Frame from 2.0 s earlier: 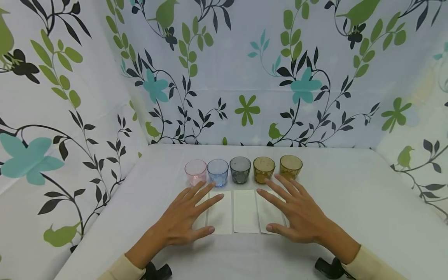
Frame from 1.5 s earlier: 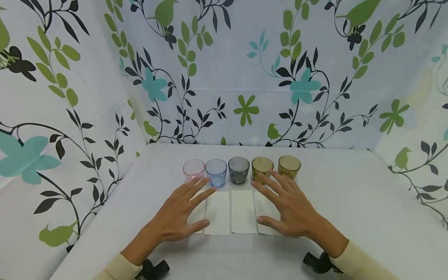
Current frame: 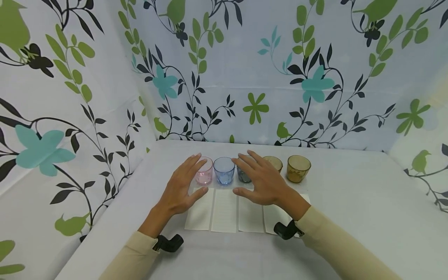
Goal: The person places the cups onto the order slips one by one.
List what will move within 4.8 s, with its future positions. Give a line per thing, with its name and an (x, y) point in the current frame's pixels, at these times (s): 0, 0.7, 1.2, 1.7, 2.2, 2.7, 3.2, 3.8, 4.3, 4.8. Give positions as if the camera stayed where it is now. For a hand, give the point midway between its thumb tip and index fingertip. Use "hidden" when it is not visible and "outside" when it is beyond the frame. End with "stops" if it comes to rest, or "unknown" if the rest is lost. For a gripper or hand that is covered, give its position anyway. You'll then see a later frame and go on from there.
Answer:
pink glass cup: (204, 171) (204, 171) (204, 171) (204, 171) (204, 171) (200, 170) (200, 169) (201, 167) (199, 163) (196, 171)
left hand: (203, 174) (197, 165) (191, 162) (187, 162) (184, 162) (186, 164) (186, 164) (184, 164) (180, 165) (183, 168)
right hand: (229, 174) (215, 171) (206, 169) (201, 166) (197, 163) (196, 163) (199, 165) (196, 163) (195, 160) (192, 168)

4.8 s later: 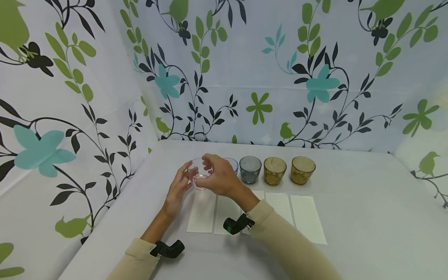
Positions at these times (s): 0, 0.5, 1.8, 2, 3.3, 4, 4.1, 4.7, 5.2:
pink glass cup: (199, 173) (200, 182) (202, 197) stops
blue glass cup: (232, 165) (232, 165) (232, 165) (232, 165) (232, 165) (232, 165) (232, 165) (232, 165) (224, 169)
left hand: (185, 169) (186, 176) (188, 182) (190, 183) (199, 189) stops
right hand: (195, 169) (195, 180) (197, 190) (198, 189) (226, 168) (225, 165) (223, 164) (219, 159) (219, 160)

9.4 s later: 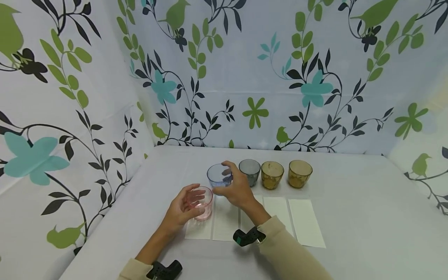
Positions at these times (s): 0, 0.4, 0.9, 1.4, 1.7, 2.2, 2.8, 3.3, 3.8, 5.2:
blue glass cup: (219, 178) (221, 182) (224, 188) (226, 193) (226, 196) (226, 199) stops
right hand: (213, 175) (216, 178) (218, 184) (220, 190) (220, 192) (220, 196) (219, 197) (223, 195) (231, 189) (242, 161)

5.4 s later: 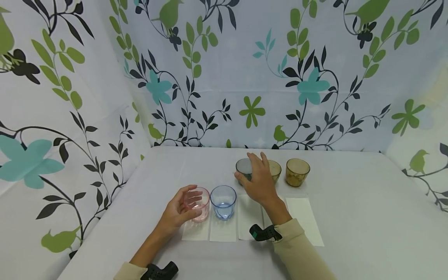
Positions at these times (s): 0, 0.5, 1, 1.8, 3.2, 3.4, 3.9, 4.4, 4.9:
gray glass cup: (245, 170) (245, 170) (245, 170) (245, 170) (244, 171) (245, 171) (244, 175) (249, 179) (253, 183)
right hand: (239, 163) (240, 162) (240, 166) (242, 167) (238, 169) (240, 169) (237, 174) (243, 177) (245, 180)

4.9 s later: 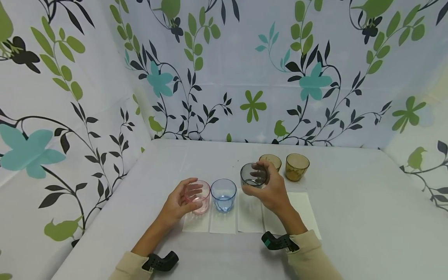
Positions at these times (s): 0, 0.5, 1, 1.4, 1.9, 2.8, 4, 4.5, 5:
gray glass cup: (253, 177) (254, 186) (250, 193) stops
right hand: (246, 175) (246, 182) (242, 189) (242, 190) (241, 191) (261, 166) (265, 157) stops

